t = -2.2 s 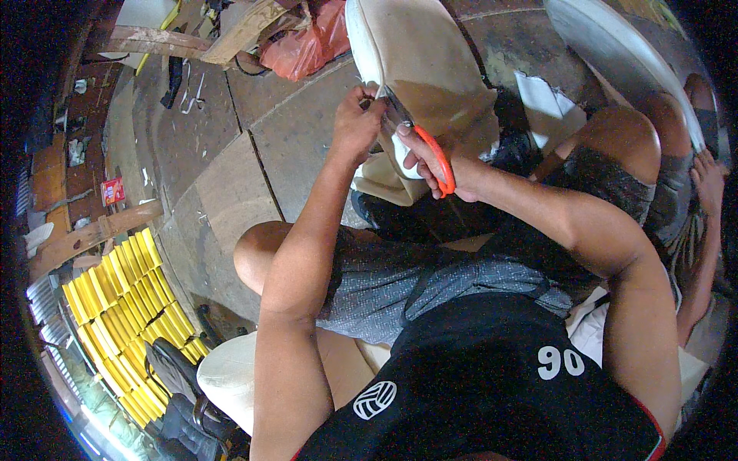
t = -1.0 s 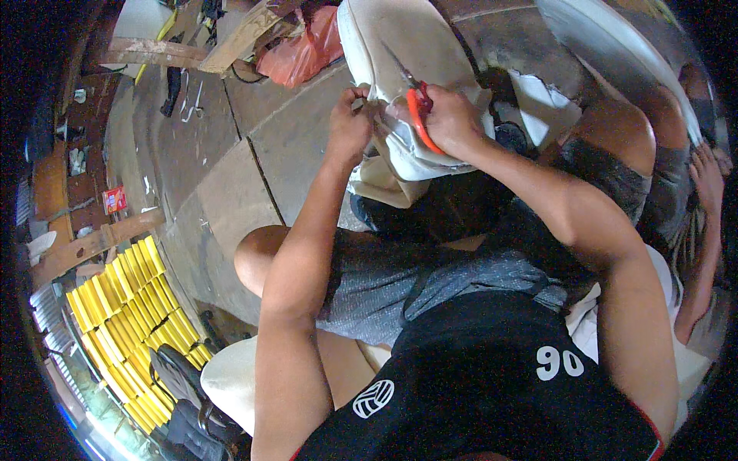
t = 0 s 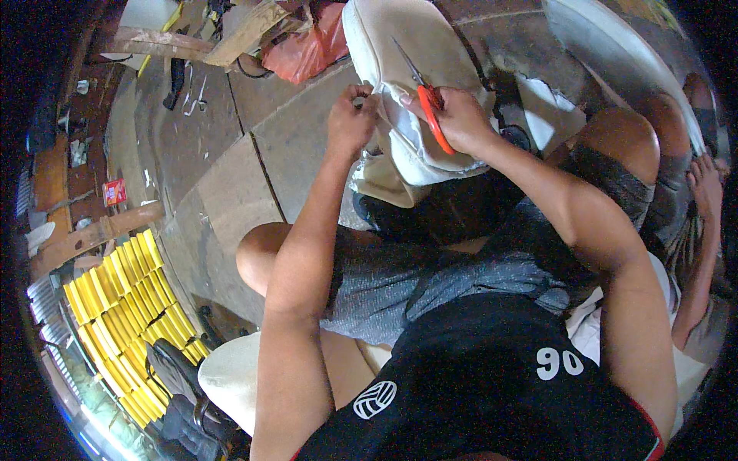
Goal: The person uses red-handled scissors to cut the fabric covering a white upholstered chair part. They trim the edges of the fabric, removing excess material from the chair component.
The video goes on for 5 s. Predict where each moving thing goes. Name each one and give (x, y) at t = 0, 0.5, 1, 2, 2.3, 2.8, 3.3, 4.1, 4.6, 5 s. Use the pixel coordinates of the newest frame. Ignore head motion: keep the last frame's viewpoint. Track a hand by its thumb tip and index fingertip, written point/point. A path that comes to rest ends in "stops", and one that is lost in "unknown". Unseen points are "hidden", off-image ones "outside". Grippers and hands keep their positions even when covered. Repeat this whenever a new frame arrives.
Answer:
red-handled scissors: (424, 97) (423, 136) (421, 135) (422, 97) (416, 103) (432, 98) (420, 125) (419, 126) (424, 87) (454, 73)
right hand: (406, 103)/(431, 113) (407, 119)/(407, 155) (404, 118)/(409, 160) (410, 102)/(430, 104) (411, 108)/(419, 106) (406, 98)/(423, 120) (403, 109)/(411, 152) (398, 110)/(410, 147) (411, 98)/(432, 97) (451, 70)/(454, 76)

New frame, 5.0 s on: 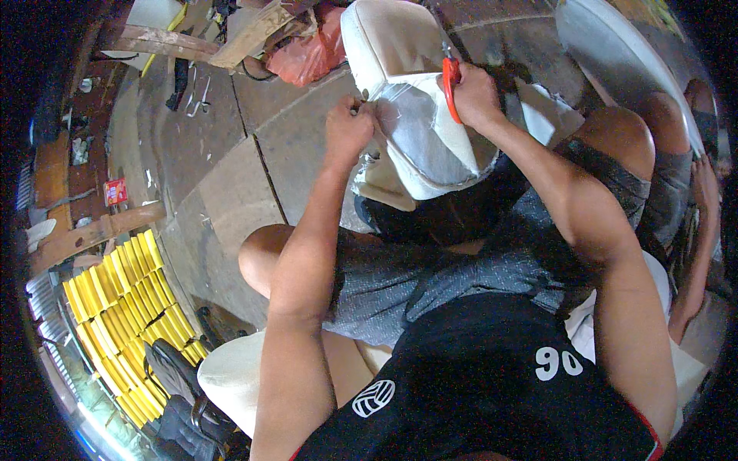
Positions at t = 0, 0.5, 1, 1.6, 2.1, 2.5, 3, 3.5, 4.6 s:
red-handled scissors: (450, 74) (427, 104) (423, 137) (417, 142) (415, 139) (432, 115) (434, 100) (429, 101) (420, 150)
left hand: (366, 107)/(363, 112) (370, 99)/(359, 98) (372, 96)/(369, 97) (373, 99)/(370, 98) (376, 99)/(371, 97) (374, 102)/(368, 101) (361, 103)/(357, 102) (358, 107)/(353, 104) (372, 101)/(367, 101)
right hand: (447, 71)/(451, 76) (420, 112)/(434, 109) (406, 125)/(409, 165) (399, 130)/(401, 170) (398, 124)/(398, 168) (406, 105)/(416, 140) (417, 109)/(435, 103) (424, 108)/(434, 106) (402, 142)/(409, 182)

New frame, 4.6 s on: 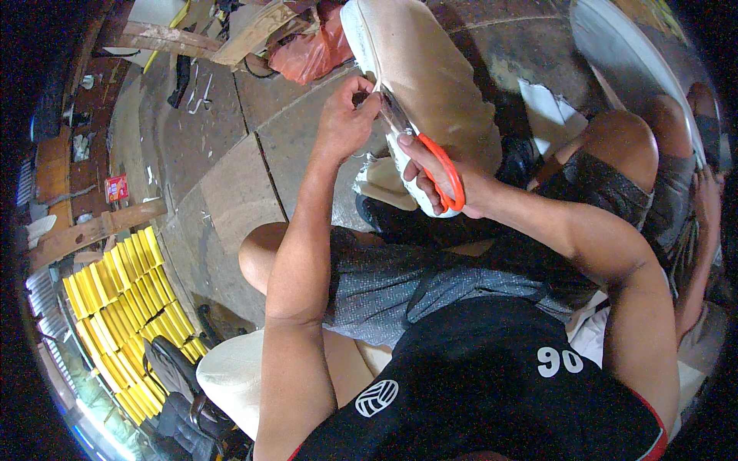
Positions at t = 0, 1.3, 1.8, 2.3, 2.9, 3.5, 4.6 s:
red-handled scissors: (424, 148) (422, 95) (429, 92) (425, 118) (424, 158) (421, 149) (424, 150)
right hand: (407, 138)/(412, 179) (423, 103)/(440, 97) (437, 104)/(440, 97) (400, 138)/(422, 147) (404, 142)/(408, 187) (403, 132)/(405, 181) (406, 138)/(409, 186)

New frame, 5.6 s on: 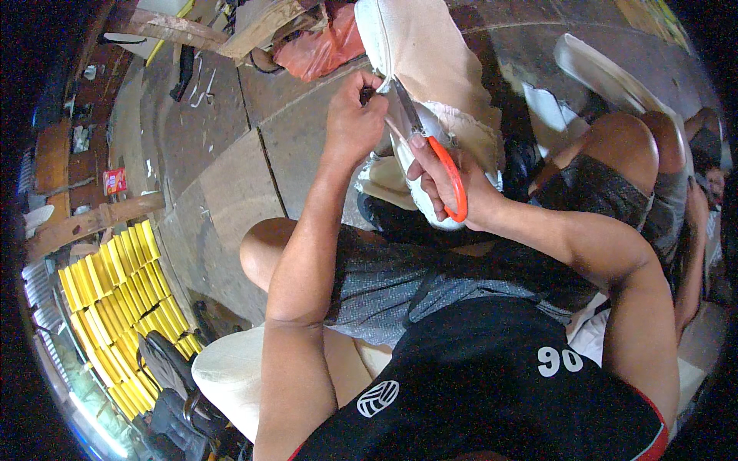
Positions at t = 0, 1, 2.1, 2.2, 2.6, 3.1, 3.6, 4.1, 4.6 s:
red-handled scissors: (429, 145) (430, 147) (429, 147) (430, 144) (433, 84) (437, 79) (432, 96) (435, 156) (431, 156)
left hand: (378, 98)/(377, 88) (385, 102)/(383, 94) (387, 104)/(386, 97) (379, 103)/(379, 99) (383, 106)/(383, 101) (373, 111)/(373, 106) (377, 100)/(369, 89) (376, 101)/(373, 101) (380, 103)/(375, 103)
right hand: (415, 139)/(417, 181) (412, 139)/(418, 181) (404, 144)/(418, 180) (407, 147)/(421, 182) (433, 93)/(443, 88) (437, 83)/(445, 82) (439, 109)/(440, 103) (416, 145)/(417, 189) (411, 146)/(412, 190)

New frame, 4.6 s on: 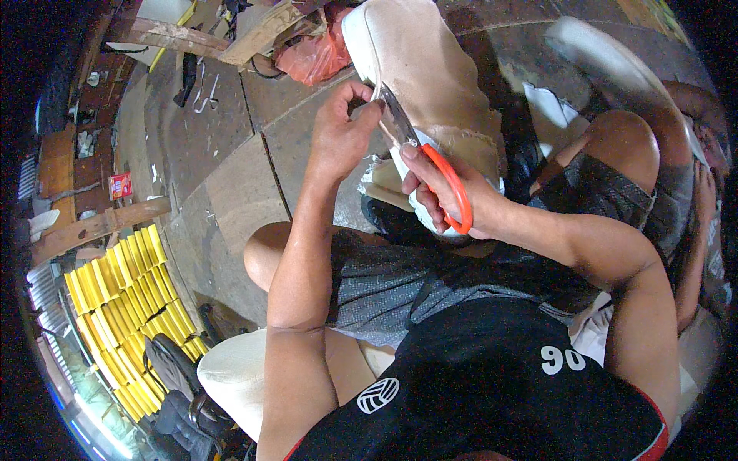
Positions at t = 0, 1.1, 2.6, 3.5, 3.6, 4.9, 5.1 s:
red-handled scissors: (428, 158) (427, 157) (427, 91) (430, 168) (429, 165) (438, 98) (439, 93)
left hand: (378, 106)/(373, 106) (376, 108)/(377, 99) (364, 111)/(366, 106) (373, 104)/(374, 106) (373, 104)/(374, 106) (378, 113)/(381, 104) (375, 118)/(379, 108)
right hand: (407, 148)/(411, 192) (406, 152)/(408, 188) (427, 104)/(440, 101) (408, 161)/(419, 201) (408, 159)/(419, 200) (425, 119)/(439, 104) (437, 102)/(440, 92)

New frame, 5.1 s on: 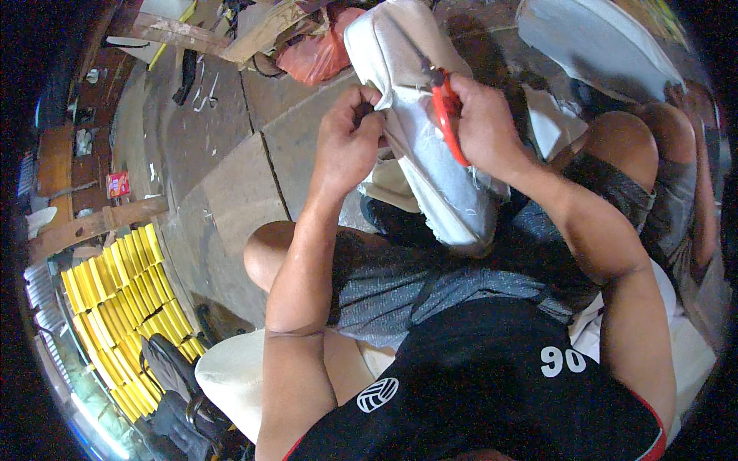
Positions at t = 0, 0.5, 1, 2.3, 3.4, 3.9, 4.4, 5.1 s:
red-handled scissors: (441, 92) (430, 106) (432, 161) (435, 161) (427, 99) (447, 80) (437, 167) (432, 164)
left hand: (377, 116)/(380, 106) (375, 103)/(367, 94) (374, 104)/(370, 102) (371, 109)/(373, 96) (377, 108)/(373, 99) (362, 98)/(358, 101) (370, 100)/(367, 109) (374, 99)/(372, 108)
right hand: (439, 100)/(441, 91) (420, 120)/(444, 117) (408, 159)/(423, 196) (417, 154)/(424, 203) (426, 115)/(434, 111) (429, 95)/(450, 95) (414, 167)/(426, 208) (411, 161)/(422, 206)

